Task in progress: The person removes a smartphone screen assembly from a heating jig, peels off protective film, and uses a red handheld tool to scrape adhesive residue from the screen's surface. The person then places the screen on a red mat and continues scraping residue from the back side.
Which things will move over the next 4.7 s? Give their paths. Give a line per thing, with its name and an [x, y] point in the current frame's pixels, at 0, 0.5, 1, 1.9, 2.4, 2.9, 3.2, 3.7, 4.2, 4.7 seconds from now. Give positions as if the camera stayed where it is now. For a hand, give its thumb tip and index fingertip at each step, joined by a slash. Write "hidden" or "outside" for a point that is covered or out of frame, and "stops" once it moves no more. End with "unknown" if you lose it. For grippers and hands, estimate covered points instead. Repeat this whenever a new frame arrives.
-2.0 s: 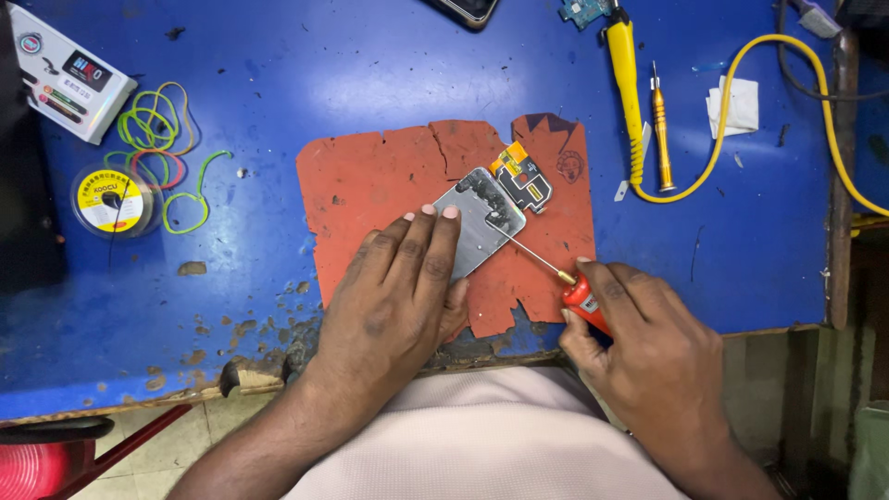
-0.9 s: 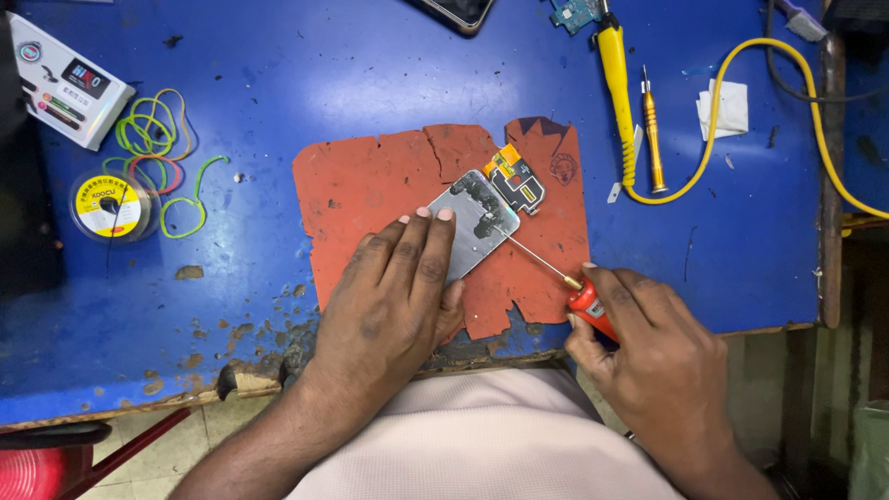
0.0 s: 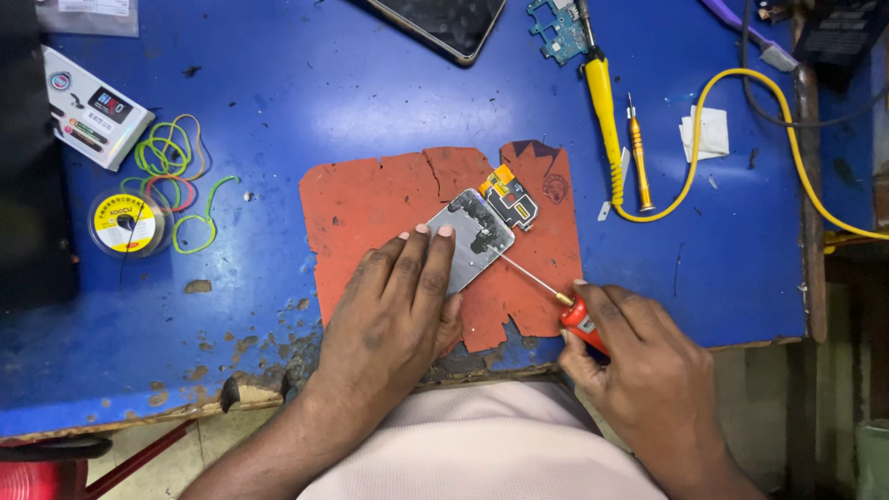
smartphone screen assembly with flex cable: [457, 250] [459, 248] [460, 246] [434, 237] [439, 244] [436, 244] [432, 244] [432, 242] stops
red handheld glue remover tool: [578, 318] [585, 314] [597, 300] [577, 239] [582, 239] [579, 238] [568, 249] [567, 251] [561, 255] [568, 246]
left hand: [452, 296]/[438, 229] [456, 302]/[449, 219] [452, 285]/[445, 202] [439, 235]/[461, 174] [445, 238]/[465, 180] [443, 238]/[459, 181] [440, 236]/[455, 173] [438, 234]/[449, 169] [436, 230]/[443, 158] [439, 227]/[443, 155]
right hand: [569, 335]/[585, 286] [571, 329]/[588, 282] [580, 312]/[600, 265] [562, 258]/[572, 205] [565, 253]/[578, 205] [562, 255]/[575, 210] [560, 263]/[564, 217] [559, 263]/[562, 218] [557, 263]/[557, 222] [557, 261]/[564, 211]

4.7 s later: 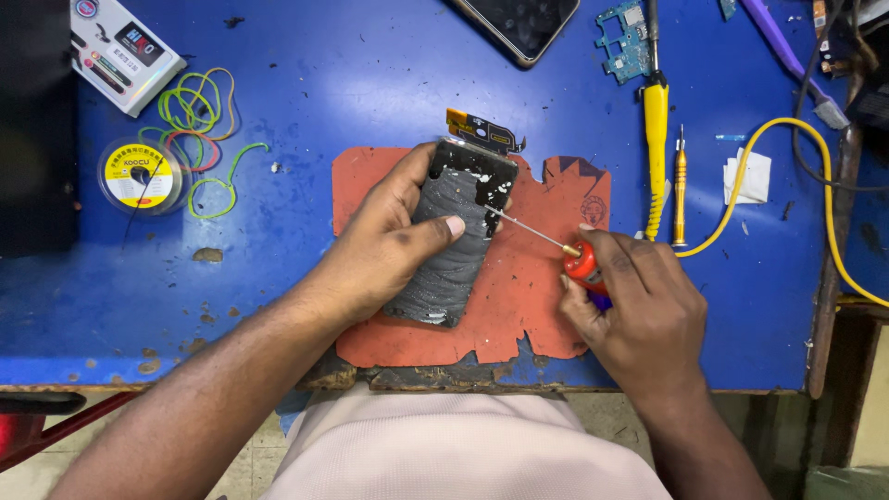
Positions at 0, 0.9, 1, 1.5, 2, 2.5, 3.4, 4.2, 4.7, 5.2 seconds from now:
red handheld glue remover tool: [585, 264] [572, 271] [574, 268] [579, 272] [583, 270] [581, 273] [576, 281] [574, 284] [568, 283] [565, 287]
right hand: [570, 277]/[587, 229] [566, 281]/[573, 237] [568, 282]/[577, 236] [571, 284]/[580, 238] [573, 282]/[583, 239] [573, 288]/[581, 240] [569, 293]/[579, 245] [567, 297]/[577, 249] [562, 298]/[571, 250] [559, 301]/[567, 251]

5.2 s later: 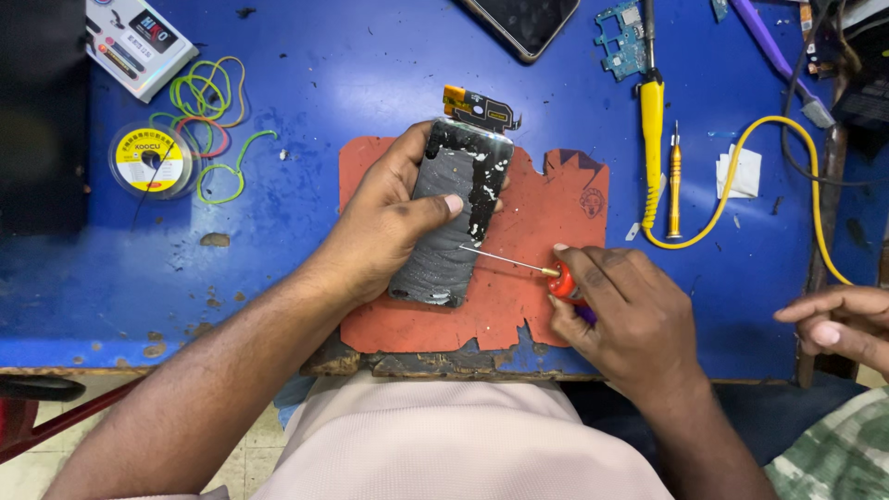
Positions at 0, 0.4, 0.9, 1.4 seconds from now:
smartphone screen assembly with flex cable: [450, 212] [452, 212] [453, 208] [467, 221]
red handheld glue remover tool: [563, 281] [564, 276] [573, 268] [568, 241]
left hand: [459, 202]/[471, 130] [458, 201]/[472, 133] [463, 197]/[476, 127] [474, 217]/[497, 151]
right hand: [557, 295]/[565, 245] [561, 291]/[568, 242] [566, 285]/[572, 235] [551, 254]/[576, 206]

